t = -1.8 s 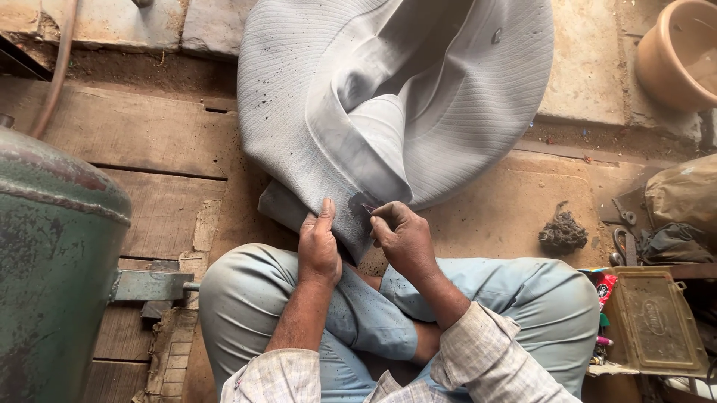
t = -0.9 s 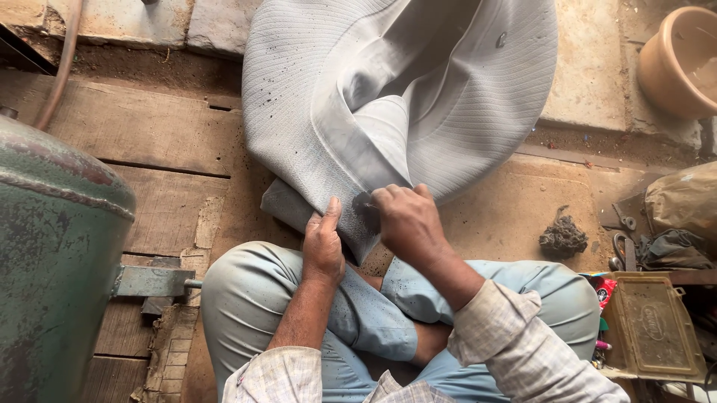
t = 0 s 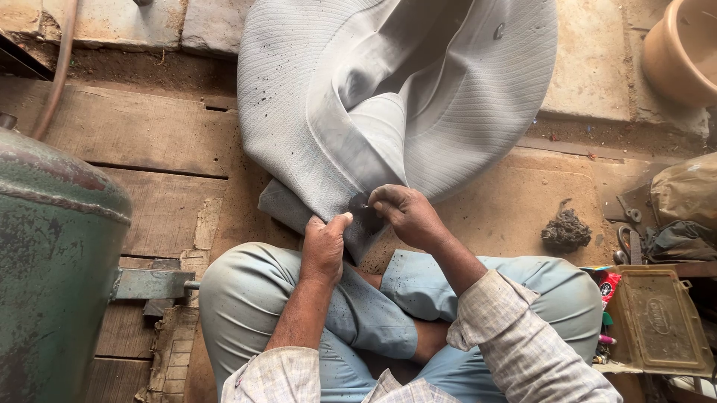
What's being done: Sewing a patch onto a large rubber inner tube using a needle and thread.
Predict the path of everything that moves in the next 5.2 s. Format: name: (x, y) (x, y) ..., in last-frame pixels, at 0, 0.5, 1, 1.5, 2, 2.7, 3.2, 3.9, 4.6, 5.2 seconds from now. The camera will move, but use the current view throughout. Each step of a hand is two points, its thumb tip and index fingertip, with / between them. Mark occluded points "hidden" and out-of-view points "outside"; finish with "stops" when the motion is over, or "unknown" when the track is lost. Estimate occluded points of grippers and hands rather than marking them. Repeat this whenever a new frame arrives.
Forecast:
sewing needle with pink thread: (369, 206) (368, 206) (364, 207) (363, 210) (351, 215) (355, 222) hidden hidden (370, 204) (368, 204)
left hand: (349, 216)/(352, 206) (348, 215)/(351, 207) (350, 215)/(354, 210) (353, 226)/(357, 227) (352, 224)/(355, 229) (355, 224)/(364, 225) (370, 226)/(364, 207) (338, 204)/(342, 215) (342, 201)/(350, 197) (340, 202)/(348, 199)
right hand: (375, 205)/(370, 205) (373, 205)/(369, 206) (370, 206)/(366, 207) (376, 208)/(376, 210) (357, 213)/(359, 204) (364, 189)/(362, 188) (215, 376)/(192, 370) (340, 250)/(329, 247) (378, 211)/(380, 210) (377, 209)/(377, 211)

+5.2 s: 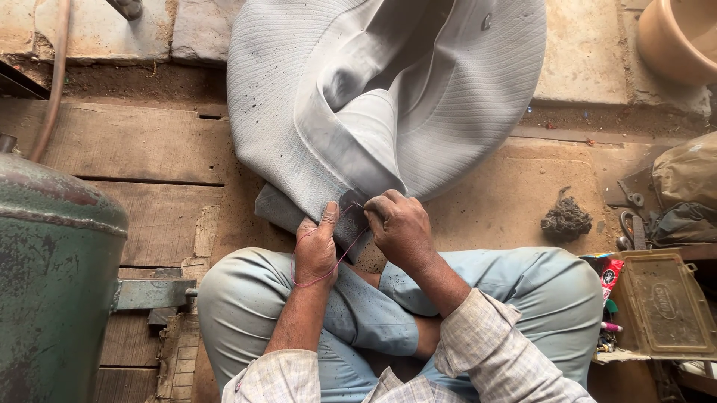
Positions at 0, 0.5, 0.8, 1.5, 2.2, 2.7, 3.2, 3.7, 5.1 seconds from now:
sewing needle with pink thread: (358, 205) (357, 206) (355, 205) (354, 199) (357, 203) (367, 203) (357, 204) (358, 207) (381, 223)
left hand: (330, 205)/(339, 202) (329, 205)/(339, 203) (330, 205)/(340, 201) (316, 208)/(327, 230) (306, 204)/(322, 220) (283, 200)/(298, 216) (274, 215)/(257, 204) (325, 200)/(309, 215) (351, 210)/(366, 221)
right hand: (368, 209)/(368, 211) (364, 208)/(367, 208) (362, 209)/(362, 209) (361, 200)/(364, 202) (364, 208)/(366, 211) (373, 205)/(375, 206) (364, 207)/(365, 208) (359, 212)/(363, 211) (377, 228)/(375, 230)

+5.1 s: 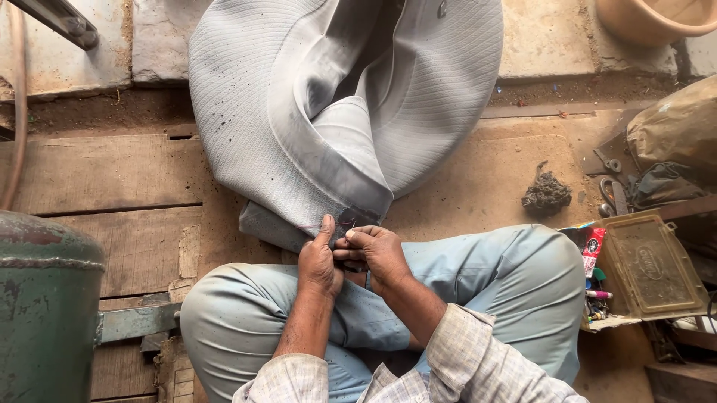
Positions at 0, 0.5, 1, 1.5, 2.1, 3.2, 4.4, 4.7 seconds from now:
sewing needle with pink thread: (353, 226) (348, 226) (351, 227) (350, 226) (351, 227) (348, 226) (342, 221) (377, 196)
left hand: (324, 217)/(341, 225) (322, 215)/(340, 227) (324, 217)/(340, 226) (325, 216)/(339, 229) (324, 216)/(339, 229) (323, 217)/(335, 228) (328, 220)/(333, 211) (327, 229)/(325, 238)
right hand: (350, 231)/(349, 233) (347, 228)/(345, 231) (347, 235)/(347, 233) (348, 236)/(347, 232) (349, 236)/(348, 231) (341, 236)/(340, 242) (366, 215)/(349, 209) (388, 190)/(384, 193)

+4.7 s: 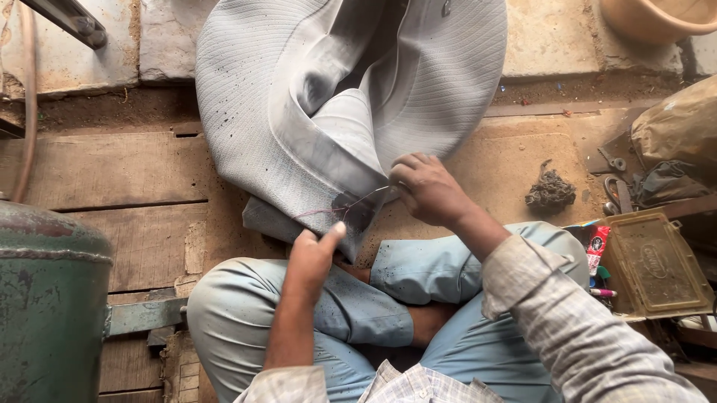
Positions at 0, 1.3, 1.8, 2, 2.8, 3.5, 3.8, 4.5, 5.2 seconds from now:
large grey rubber inner tube: (350, 93) (376, 85) (381, 85) (381, 85) (376, 87) (359, 90) (344, 94) stops
sewing needle with pink thread: (384, 187) (484, 123) (517, 128) (527, 123) (525, 138) (363, 201) (349, 206) (342, 206) (351, 205)
left hand: (335, 220)/(333, 230) (353, 208)/(349, 205) (336, 207)/(334, 188) (319, 218)/(286, 208) (319, 218)/(325, 215) (324, 233)/(324, 218) (324, 227)/(323, 217) (325, 228)/(324, 217) (330, 226)/(330, 219)
right hand: (396, 181)/(392, 185) (490, 116)/(487, 121) (520, 121)/(516, 126) (529, 125)/(525, 125) (528, 140)/(530, 136) (370, 204)/(368, 199) (351, 207)/(352, 204) (347, 207)/(348, 205) (359, 198)/(355, 203)

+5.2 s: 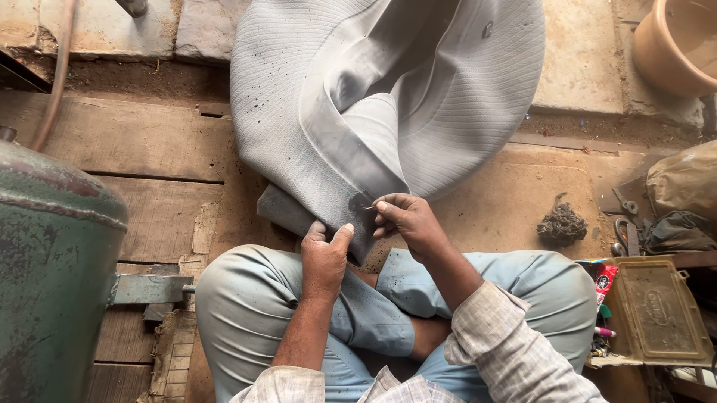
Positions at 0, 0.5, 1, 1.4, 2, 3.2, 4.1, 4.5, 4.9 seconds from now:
sewing needle with pink thread: (371, 208) (371, 208) (371, 210) (369, 212) (367, 211) (357, 222) (331, 238) (354, 229) hidden
left hand: (349, 226)/(349, 219) (352, 221)/(354, 217) (351, 222)/(353, 221) (352, 223)/(352, 224) (352, 223)/(352, 224) (355, 233)/(358, 223) (359, 232)/(358, 234) stops
right hand: (380, 203)/(375, 206) (380, 203)/(374, 207) (380, 203)/(375, 208) (376, 205)/(372, 210) (378, 205)/(377, 207) (362, 212)/(363, 201) (344, 243)/(334, 231) (361, 237)/(356, 224) (360, 231)/(362, 222)

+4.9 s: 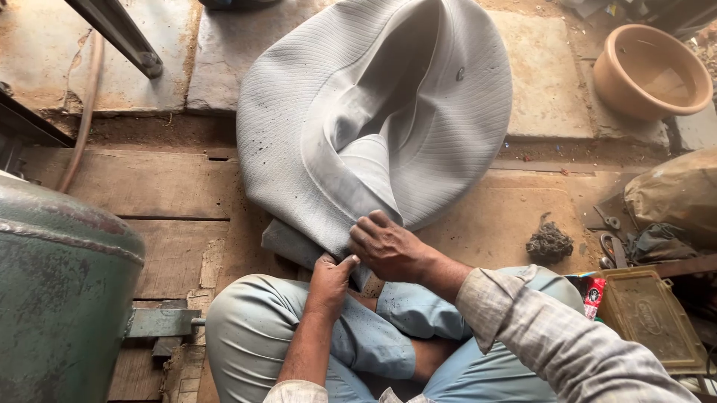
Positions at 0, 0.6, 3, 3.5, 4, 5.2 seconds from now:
left hand: (359, 255)/(361, 252) (359, 251)/(364, 247) (344, 237)/(352, 244) (341, 233)/(356, 230) (341, 234)/(352, 230) (361, 252)/(360, 237)

